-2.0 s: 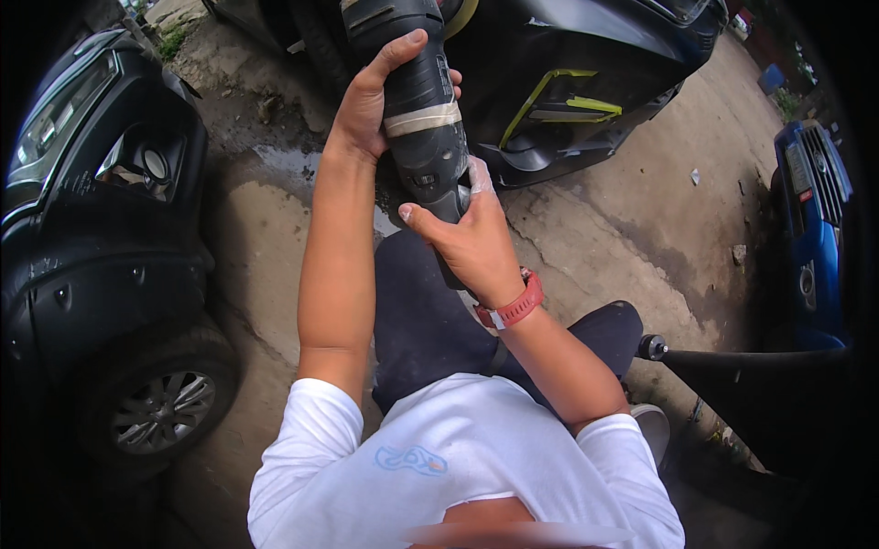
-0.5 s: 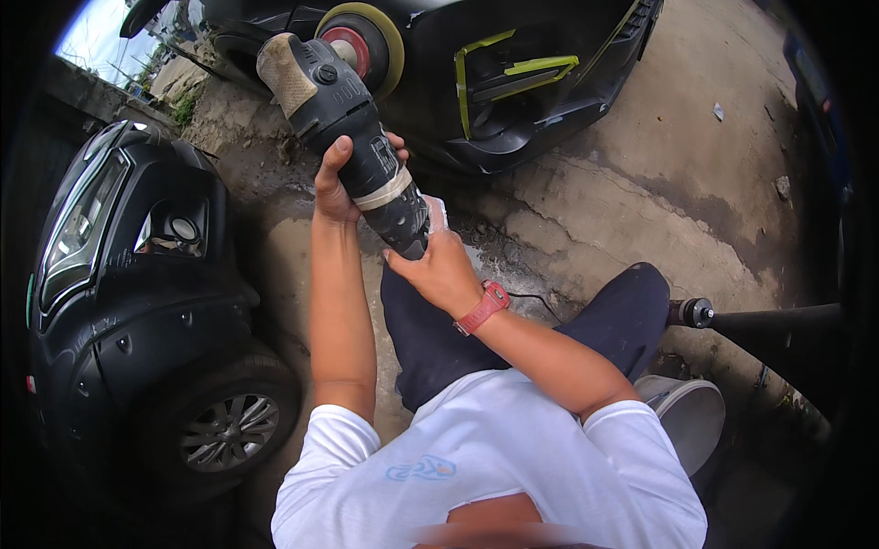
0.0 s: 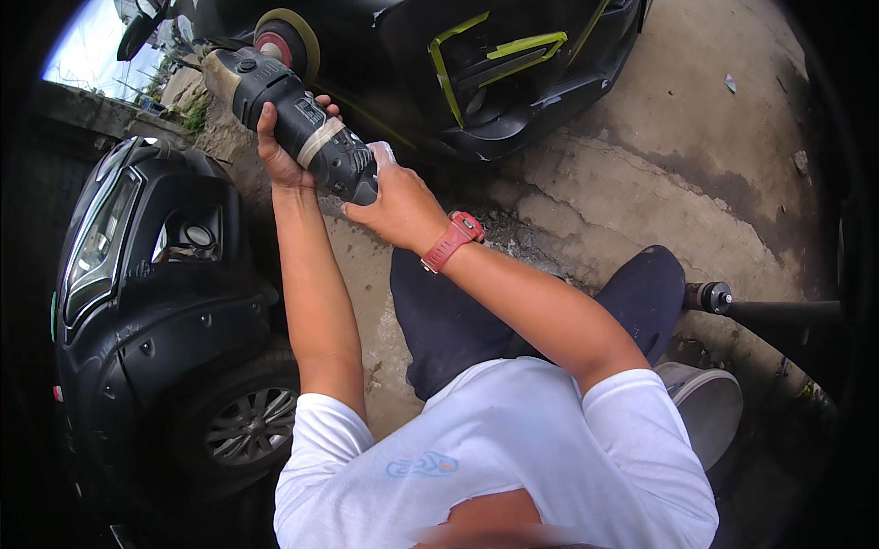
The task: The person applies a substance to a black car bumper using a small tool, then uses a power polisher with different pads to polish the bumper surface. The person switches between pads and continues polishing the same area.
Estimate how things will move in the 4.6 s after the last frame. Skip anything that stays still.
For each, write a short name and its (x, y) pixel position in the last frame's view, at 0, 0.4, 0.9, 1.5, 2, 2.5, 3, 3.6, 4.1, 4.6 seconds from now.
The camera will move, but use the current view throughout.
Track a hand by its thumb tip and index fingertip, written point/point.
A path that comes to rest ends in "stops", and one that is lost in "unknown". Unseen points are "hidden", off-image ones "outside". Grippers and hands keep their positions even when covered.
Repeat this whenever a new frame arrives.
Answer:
black power polisher with yellow pad: (294, 115) (324, 144) (343, 133) (344, 157) (298, 103) (288, 114) (309, 138) (348, 141) (382, 169) (356, 144)
left hand: (261, 111)/(310, 96) (288, 137)/(334, 121) (295, 121)/(357, 102) (303, 148)/(354, 131) (254, 93)/(313, 82) (242, 103)/(298, 89) (270, 127)/(318, 117) (313, 130)/(368, 117) (356, 167)/(394, 150) (321, 144)/(368, 119)
right hand: (349, 208)/(371, 155) (377, 230)/(398, 175) (391, 242)/(416, 181) (402, 248)/(420, 191) (354, 213)/(379, 155) (339, 208)/(363, 155) (365, 225)/(380, 183) (408, 248)/(426, 188) (448, 256)/(458, 200) (432, 237)/(438, 183)

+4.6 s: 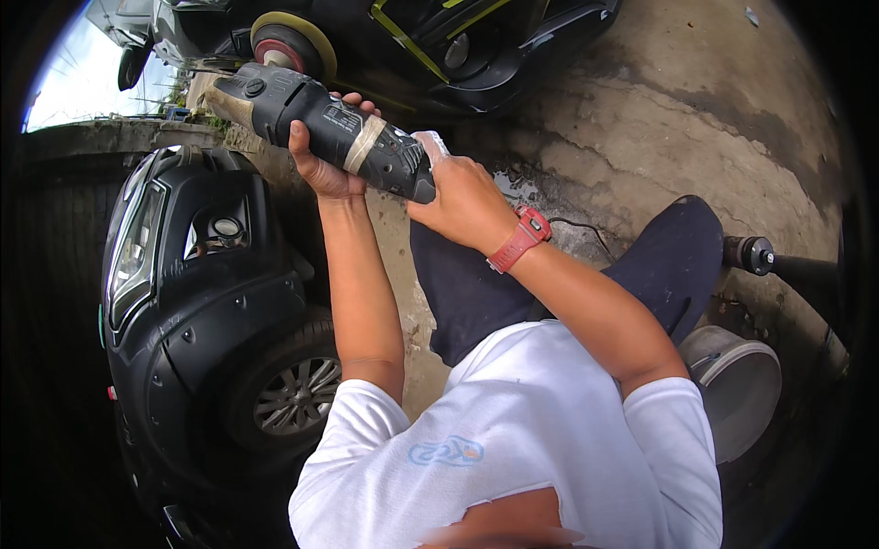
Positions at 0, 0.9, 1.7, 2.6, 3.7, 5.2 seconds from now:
black power polisher with yellow pad: (324, 124) (285, 117) (437, 159) (360, 116) (488, 166) (613, 92)
left hand: (289, 131)/(336, 97) (260, 116)/(302, 93) (428, 156)/(455, 143) (343, 119)/(376, 90) (497, 171)/(517, 159) (639, 101)/(595, 80)
right hand: (418, 200)/(419, 144) (374, 175)/(380, 138) (510, 220)/(513, 173) (455, 176)/(459, 124) (562, 222)/(566, 182) (579, 156)/(578, 152)

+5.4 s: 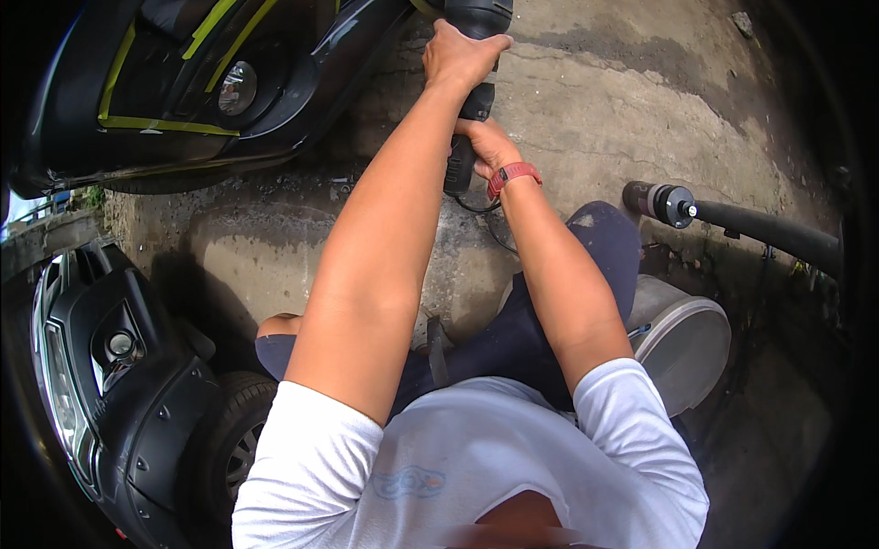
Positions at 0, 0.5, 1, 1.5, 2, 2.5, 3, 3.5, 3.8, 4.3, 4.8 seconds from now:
black power polisher with yellow pad: (474, 41) (421, 109) (408, 131) (413, 145) (363, 211) (382, 204) (401, 167) (331, 207) (304, 225) (405, 134) (452, 57)
left hand: (507, 46)/(446, 35) (459, 119)/(411, 109) (450, 142)/(399, 131) (450, 155)/(406, 146) (397, 205)/(383, 191) (418, 200)/(402, 184) (436, 183)/(400, 166) (369, 212)/(356, 192) (336, 222)/(327, 204) (443, 155)/(390, 139) (483, 82)/(423, 65)
right hand: (442, 132)/(440, 128) (439, 211)/(445, 204) (435, 223)/(437, 208) (440, 224)/(440, 203) (441, 223)/(435, 204) (452, 218)/(445, 195) (433, 228)/(433, 212) (401, 236)/(404, 216) (380, 245)/(385, 226) (419, 230)/(419, 215) (422, 171)/(422, 162)

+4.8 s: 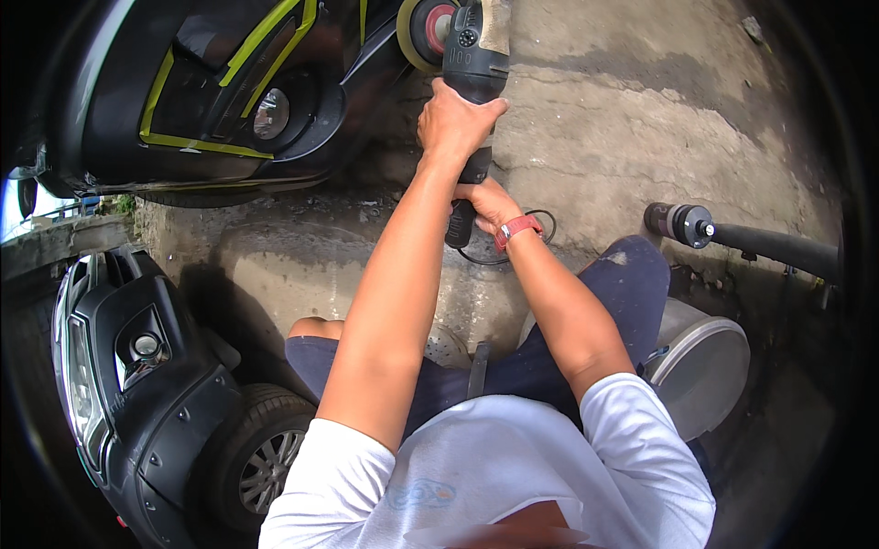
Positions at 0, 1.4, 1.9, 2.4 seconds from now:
black power polisher with yellow pad: (472, 85) (392, 55) (386, 136) (416, 62)
left hand: (502, 109)/(445, 94) (429, 83)/(354, 70) (417, 166)/(360, 156) (458, 84)/(386, 72)
right hand: (446, 197)/(446, 188) (352, 217)/(340, 187) (362, 274)/(352, 253) (397, 199)/(397, 187)

